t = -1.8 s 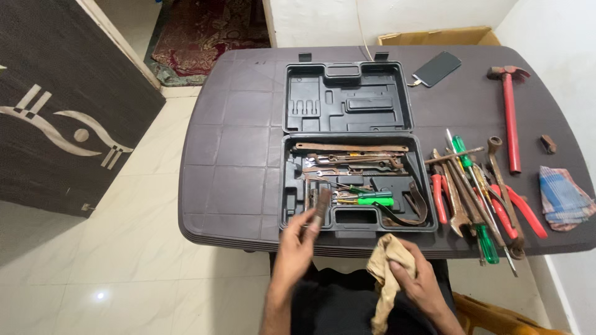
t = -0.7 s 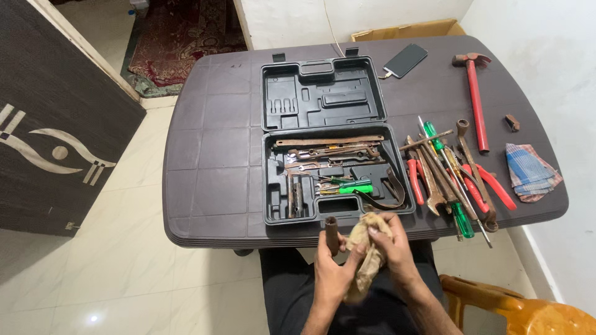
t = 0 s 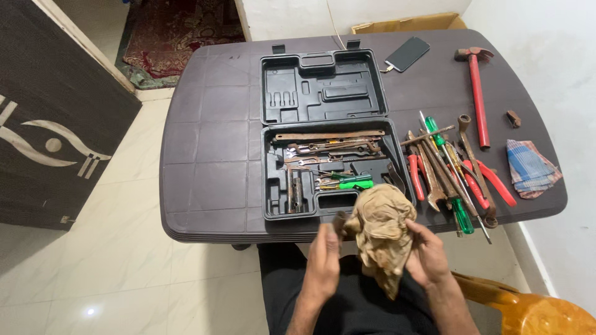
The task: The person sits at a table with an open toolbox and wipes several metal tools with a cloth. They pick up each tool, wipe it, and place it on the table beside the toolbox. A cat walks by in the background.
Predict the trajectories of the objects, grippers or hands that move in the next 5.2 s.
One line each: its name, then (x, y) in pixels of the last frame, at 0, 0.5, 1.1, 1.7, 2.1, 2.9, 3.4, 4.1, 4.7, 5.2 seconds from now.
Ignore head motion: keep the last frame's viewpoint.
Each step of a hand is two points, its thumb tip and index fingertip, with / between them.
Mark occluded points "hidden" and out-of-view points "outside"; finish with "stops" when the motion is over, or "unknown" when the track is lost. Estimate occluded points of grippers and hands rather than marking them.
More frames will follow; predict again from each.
beige cloth: (383, 233) (358, 239) (372, 251) (379, 251) (375, 247) (404, 221) (357, 251) (378, 291) (374, 273) (380, 255)
rusty brown socket tube: (337, 229) hidden hidden hidden hidden (368, 249) (373, 245) (362, 248) (353, 250) (365, 261)
left hand: (331, 230)/(340, 241) (363, 254)/(367, 248) (374, 281)/(373, 278) (380, 265)/(384, 288) (382, 268)/(373, 270) (361, 262)/(376, 276) (369, 269)/(360, 285) (359, 258)/(356, 244) (354, 249)/(346, 244) (381, 267)/(383, 264)
right hand: (410, 220)/(388, 211) (372, 247)/(367, 237) (411, 237)/(394, 247) (412, 245)/(400, 251) (418, 218)/(396, 244) (462, 208)/(420, 191) (373, 251)/(365, 241) (378, 249)/(358, 251) (366, 258)/(369, 246) (384, 248)/(390, 260)

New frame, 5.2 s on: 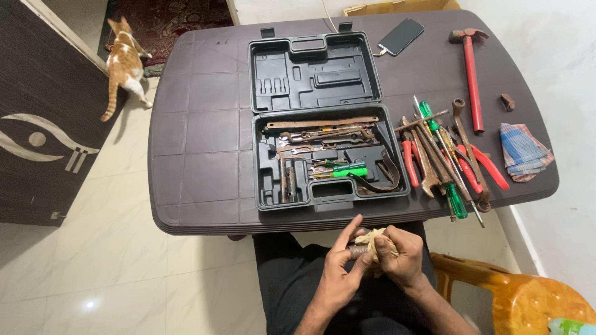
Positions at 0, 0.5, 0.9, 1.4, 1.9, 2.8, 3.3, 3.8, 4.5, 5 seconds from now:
beige cloth: (374, 244) (364, 233) (372, 235) (366, 263) (372, 242) (366, 246) (380, 275) (364, 261) (350, 234) (357, 266)
rusty brown socket tube: (359, 250) (344, 237) (347, 242) (348, 241) (353, 243) (357, 240) (354, 242) (356, 245) (351, 247) (360, 253)
left hand: (375, 256)/(377, 253) (336, 237)/(354, 234) (350, 244)/(355, 232) (358, 246)/(342, 242) (352, 246)/(350, 227) (354, 256)/(358, 227) (352, 250)/(355, 229) (344, 239)/(351, 239) (341, 248)/(352, 235) (341, 243)/(348, 256)
right hand: (378, 237)/(384, 248) (374, 234)/(374, 214) (369, 232)/(376, 227) (369, 228)/(355, 224) (398, 220)/(377, 212) (372, 245)/(369, 233) (390, 224)/(369, 227) (360, 253)/(359, 228) (362, 247)/(347, 226) (381, 256)/(369, 237)

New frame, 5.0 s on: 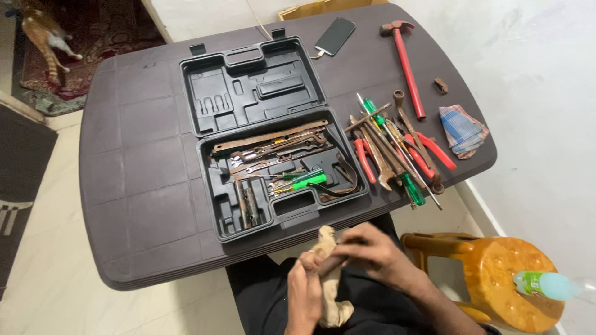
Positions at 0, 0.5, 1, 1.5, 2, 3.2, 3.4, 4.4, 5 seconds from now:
beige cloth: (330, 277) (319, 281) (325, 277) (327, 284) (327, 273) (348, 242) (347, 239) (338, 226) (334, 219)
rusty brown socket tube: (331, 263) (417, 146) (403, 145) stops
left hand: (309, 258)/(320, 267) (294, 255)/(308, 276) (303, 251)/(314, 273) (307, 254)/(318, 276) (303, 253)/(317, 261) (249, 217)/(245, 220) (250, 215)/(245, 220) (245, 217)/(240, 214) (251, 216)/(246, 220)
right hand: (351, 262)/(335, 247) (419, 154)/(430, 145) (406, 152)/(419, 145) (406, 159)/(415, 152) (375, 205)/(379, 187) (365, 252)/(354, 215) (365, 250)/(354, 215) (351, 237)/(344, 206) (341, 225)/(339, 196)

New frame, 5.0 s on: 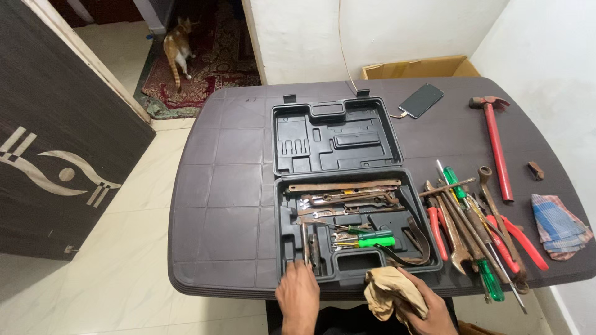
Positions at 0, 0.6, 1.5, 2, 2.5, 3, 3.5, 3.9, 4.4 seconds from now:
beige cloth: (391, 293) (395, 296) (397, 293) (359, 252) (380, 265) (379, 301) (378, 312) (397, 294) (386, 311)
long dark metal socket tube: (305, 246) (306, 241) (315, 238) (357, 297) (384, 331) (350, 304) (344, 298) (316, 294) hidden
left hand: (308, 266)/(301, 268) (311, 270)/(303, 265) (305, 259)/(309, 252) (359, 291)/(360, 277) (376, 319)/(377, 304) (340, 293)/(337, 287) (361, 297)/(366, 292) (322, 292)/(336, 295) (374, 326)/(373, 329)
right hand: (399, 302)/(401, 269) (402, 305)/(404, 274) (405, 298)/(407, 267) (380, 293)/(382, 253) (397, 262)/(392, 248) (382, 304)/(376, 285) (370, 316)/(371, 307) (410, 296)/(394, 281) (383, 312)/(376, 304)

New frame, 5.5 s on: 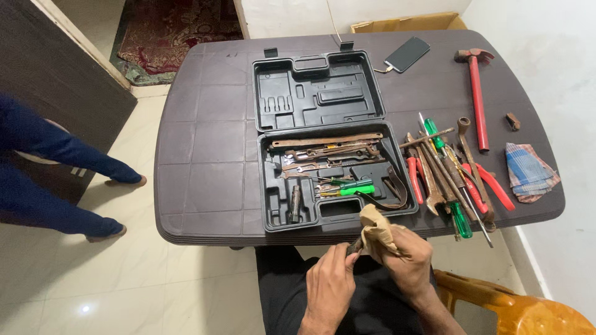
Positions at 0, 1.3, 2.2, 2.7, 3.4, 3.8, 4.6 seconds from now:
beige cloth: (377, 231) (364, 242) (363, 246) (369, 245) (370, 245) (362, 248) (334, 235)
long dark metal socket tube: (355, 247) hidden (359, 231) (362, 232) (356, 224) (335, 235) (331, 249)
left hand: (357, 252)/(347, 250) (356, 251)/(362, 258) (357, 263)/(340, 243) (370, 255)/(352, 242) (356, 250)/(348, 229) (347, 250)/(353, 245) (328, 253)/(337, 243)
right hand: (373, 241)/(374, 227) (368, 244)/(360, 231) (362, 251)/(357, 250) (373, 245)/(360, 253) (365, 254)/(362, 230) (359, 261)/(359, 242) (351, 272)/(356, 253)

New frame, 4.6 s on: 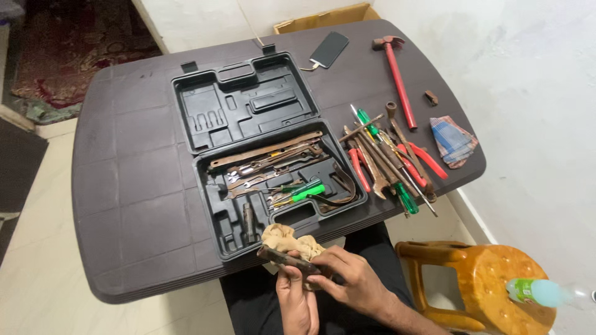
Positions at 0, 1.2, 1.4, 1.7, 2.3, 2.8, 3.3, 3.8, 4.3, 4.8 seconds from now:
beige cloth: (292, 246) (312, 265) (315, 265) (313, 265) (326, 259) (351, 235) (349, 239) (356, 236) (324, 229) (335, 226)
long dark metal socket tube: (291, 262) (415, 154) (412, 154) (412, 154) (411, 159) stops
short dark metal socket: (249, 221) (249, 221) (249, 221) (249, 221) (249, 221) (250, 217) (249, 213) (256, 210) hidden hidden
left hand: (289, 265)/(297, 252) (317, 265)/(318, 262) (317, 263)/(321, 261) (316, 262)/(322, 261) (322, 261)/(327, 248) (254, 227)/(244, 224) (251, 227)/(243, 224) (262, 224)/(250, 213) (316, 254)/(323, 251) (330, 255)/(325, 254)
right hand: (312, 281)/(315, 261) (427, 163)/(432, 158) (424, 165)/(431, 159) (424, 166)/(431, 161) (369, 245)/(374, 204) (350, 251)/(357, 218) (347, 255)/(356, 221) (355, 247)/(365, 213) (336, 253)/(326, 236) (332, 237)/(325, 226)

